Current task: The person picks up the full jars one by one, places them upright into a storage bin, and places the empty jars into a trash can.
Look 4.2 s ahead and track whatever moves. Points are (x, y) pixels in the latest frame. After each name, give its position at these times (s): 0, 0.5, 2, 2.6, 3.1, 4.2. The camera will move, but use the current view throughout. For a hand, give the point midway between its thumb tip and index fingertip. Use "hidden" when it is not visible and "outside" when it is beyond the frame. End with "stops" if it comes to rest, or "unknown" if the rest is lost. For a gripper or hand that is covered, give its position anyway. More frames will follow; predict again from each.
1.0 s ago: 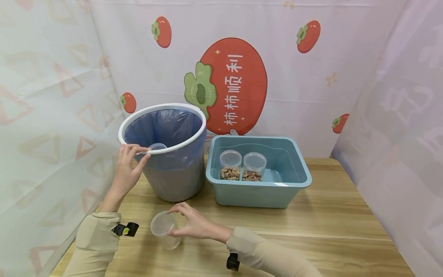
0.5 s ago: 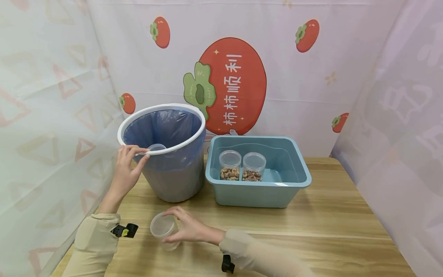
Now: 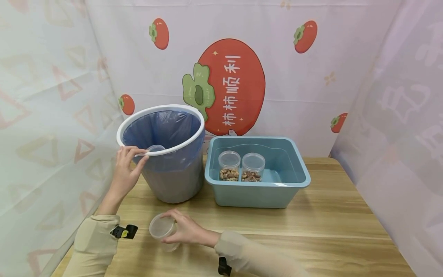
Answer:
empty clear plastic jar: (165, 232) (171, 228) (193, 179) (198, 159) (198, 138) (185, 122)
right hand: (159, 231) (166, 223) (196, 169) (207, 145) (212, 125) (195, 114)

